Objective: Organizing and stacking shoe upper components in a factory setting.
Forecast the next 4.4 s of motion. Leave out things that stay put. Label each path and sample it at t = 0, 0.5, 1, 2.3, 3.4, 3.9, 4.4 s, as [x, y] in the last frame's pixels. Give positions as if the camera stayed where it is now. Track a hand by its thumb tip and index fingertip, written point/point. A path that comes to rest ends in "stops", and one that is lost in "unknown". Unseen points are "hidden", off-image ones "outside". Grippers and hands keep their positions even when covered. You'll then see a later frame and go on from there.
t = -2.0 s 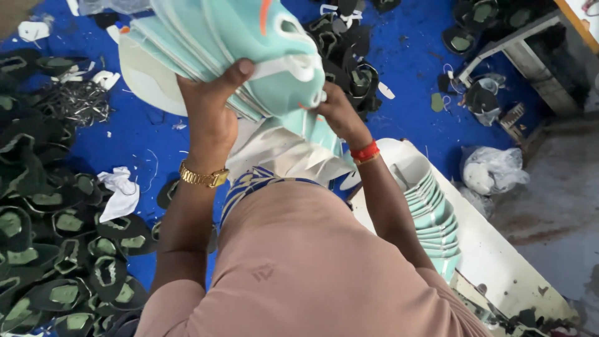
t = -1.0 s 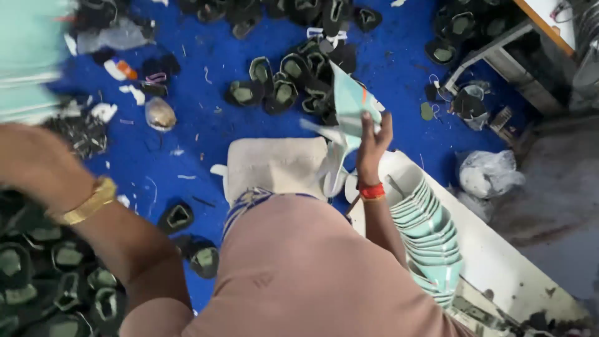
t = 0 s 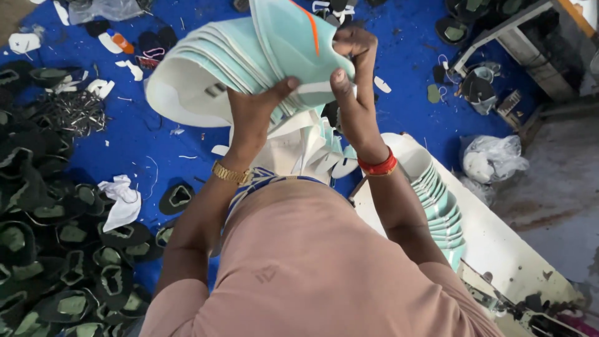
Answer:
stack of mint green shoe uppers: [243, 67] [233, 75] [245, 116] [228, 123] [401, 200] [409, 200] [409, 200]
chain of loose mint green shoe uppers: [309, 140] [311, 144] [335, 130] [328, 122] [330, 164] [361, 136] [332, 100]
left hand: [297, 82]/[276, 51] [254, 90]/[236, 56] [251, 171]/[250, 119] [235, 187]/[243, 162] [409, 214]/[415, 203] [368, 127]/[368, 105] [304, 55]/[303, 44]
right hand: [334, 72]/[333, 48] [309, 115]/[306, 72] [316, 145]/[310, 135] [337, 118]/[336, 119] [331, 176]/[333, 173] [377, 135]/[371, 144] [366, 80]/[381, 55]

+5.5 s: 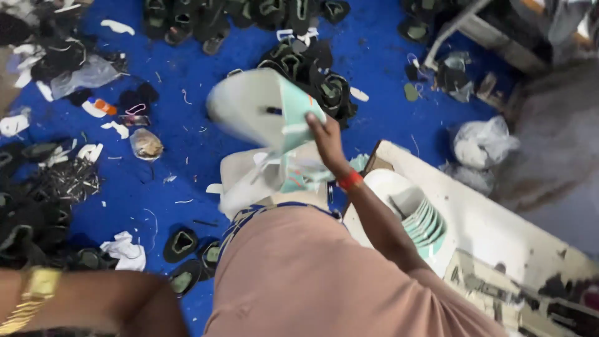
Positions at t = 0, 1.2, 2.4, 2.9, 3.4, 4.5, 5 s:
stack of mint green shoe uppers: hidden [188, 106] [208, 121] [190, 102] outside [200, 108] [241, 119]
chain of loose mint green shoe uppers: [281, 131] [265, 158] [272, 177] [269, 171] [275, 164] [254, 175] [284, 173]
left hand: outside [202, 126]/[192, 103] [221, 141]/[214, 120] [185, 108]/[176, 90] [23, 181]/outside [227, 103]/[217, 84] [247, 106]/[241, 87]
right hand: [297, 127]/[298, 130] [269, 123]/[260, 94] [262, 115]/[264, 116] [282, 108]/[276, 79] [272, 131]/[267, 120] [240, 112]/[247, 58] [321, 112]/[322, 115]

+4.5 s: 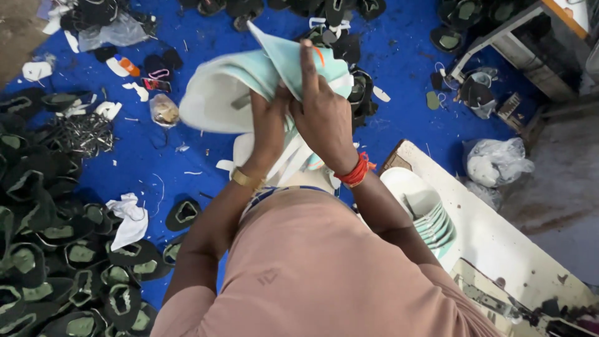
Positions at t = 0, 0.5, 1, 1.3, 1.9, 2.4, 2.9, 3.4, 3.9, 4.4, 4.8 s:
stack of mint green shoe uppers: [257, 86] [287, 104] [286, 91] [277, 84] [250, 78] outside [249, 90] [251, 80] [202, 78] [120, 79] [251, 89]
chain of loose mint green shoe uppers: [299, 159] [322, 163] [315, 156] [308, 152] [283, 150] [338, 148] [295, 149] [270, 159] [275, 158] [330, 103] [312, 141]
left hand: [283, 86]/[275, 65] [296, 92]/[292, 72] [277, 89]/[291, 77] [314, 115]/[307, 92] [250, 76]/[250, 62] outside [281, 105]/[273, 83] [274, 100]/[260, 70] [210, 96]/[192, 62] [169, 85]/[108, 76] [278, 104]/[271, 88]
right hand: [295, 96]/[317, 43] [370, 109]/[369, 111] [361, 83]/[357, 91] [357, 66]/[349, 75] [309, 126]/[303, 121] [374, 122]/[369, 122] [330, 82]/[333, 88] [367, 53]/[346, 42] [294, 142]/[289, 139] [353, 104]/[348, 105] [341, 92]/[336, 85]

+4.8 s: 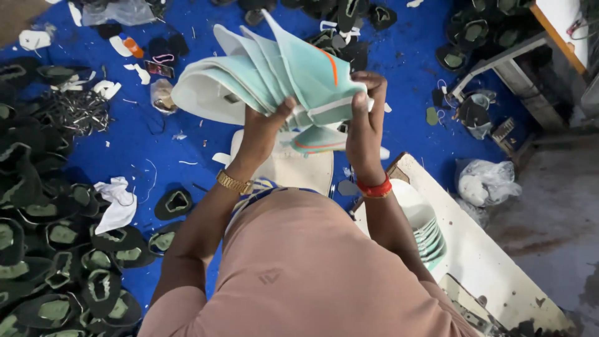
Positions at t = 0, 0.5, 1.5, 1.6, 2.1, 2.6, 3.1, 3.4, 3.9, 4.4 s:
stack of mint green shoe uppers: [267, 80] [243, 56] [248, 34] [214, 17] [285, 39] [376, 166] [393, 204] [414, 204] [408, 180] [408, 180]
stack of mint green shoe uppers: hidden hidden hidden hidden hidden hidden hidden hidden [334, 98] [260, 36]
chain of loose mint green shoe uppers: [323, 140] [282, 147] [311, 160] [307, 152] [310, 167] [336, 209] [309, 200] [326, 212] [375, 92] [306, 89]
left hand: [292, 98]/[287, 80] [261, 78]/[239, 36] [249, 56]/[223, 15] [250, 54]/[231, 24] [320, 49]/[294, 13] [407, 182]/[402, 169] [410, 223]/[416, 204] [425, 195]/[427, 188] [341, 131]/[338, 113] [277, 39]/[267, 26]
right hand: [360, 93]/[354, 86] [348, 104]/[347, 57] [308, 103]/[295, 93] [302, 115]/[298, 98] [304, 160]/[297, 153] [305, 196]/[316, 179] [305, 199]/[308, 189] [326, 180]/[326, 177] [356, 106]/[371, 74] [353, 107]/[361, 73]

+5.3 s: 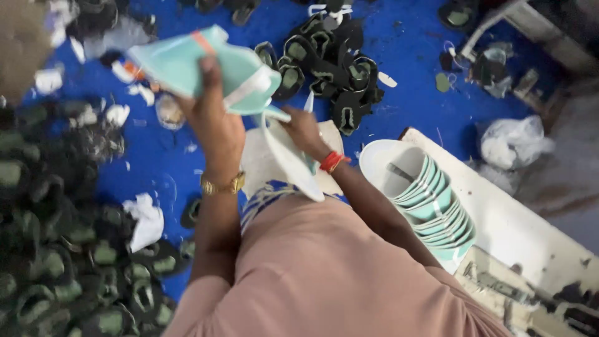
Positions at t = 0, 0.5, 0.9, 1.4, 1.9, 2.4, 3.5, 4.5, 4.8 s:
stack of mint green shoe uppers: [211, 70] [185, 59] [176, 58] [144, 44] [218, 93] [250, 105] [242, 77] [178, 78] [245, 100]
chain of loose mint green shoe uppers: [290, 150] [287, 146] [268, 157] [286, 128] [318, 76] [309, 176] [309, 107] [315, 100] [310, 104]
left hand: [204, 73]/[177, 52] [207, 74]/[182, 53] [190, 65]/[173, 59] [129, 66]/[114, 28] [255, 88]/[236, 69] [289, 95]/[276, 75] [264, 72]/[257, 48] [210, 80]/[194, 62] [291, 118]/[292, 97]
right hand: [267, 125]/[269, 112] [285, 116]/[284, 98] [276, 119]/[278, 105] [307, 100]/[316, 88] [338, 71]/[360, 32] [294, 124]/[315, 79] [303, 117]/[311, 103] [346, 119]/[346, 125] [355, 96]/[354, 110]

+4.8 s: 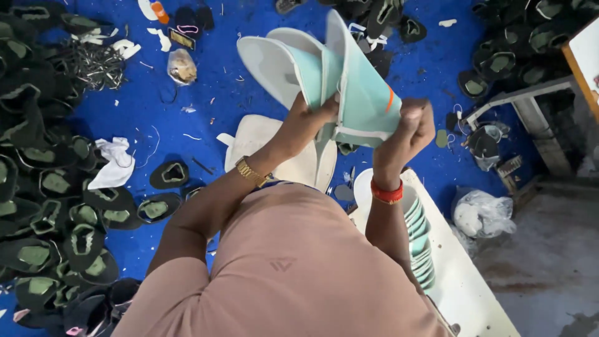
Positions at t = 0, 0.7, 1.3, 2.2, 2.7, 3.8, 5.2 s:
stack of mint green shoe uppers: [421, 265] [421, 265] [421, 265] [421, 265] [421, 265] [421, 265] [440, 300]
stack of mint green shoe uppers: [415, 220] [415, 220] [415, 220] [415, 220] [415, 220] [415, 220] [482, 266]
stack of mint green shoe uppers: [299, 70] [319, 48] [308, 19] outside [346, 88] [370, 196] [386, 211]
chain of loose mint green shoe uppers: [360, 98] [311, 138] [315, 159] [324, 129] hidden hidden hidden
left hand: [337, 104]/[343, 86] [342, 68]/[338, 37] [321, 46]/[343, 20] [334, 3]/outside [372, 105]/[366, 81] [389, 213]/[389, 197] [415, 241]/[413, 227]
right hand: [408, 106]/[397, 120] [319, 127]/[325, 90] [339, 115]/[348, 94] [362, 123]/[382, 107] [380, 118]/[435, 88] [389, 291]/[395, 289] [418, 319]/[404, 312]

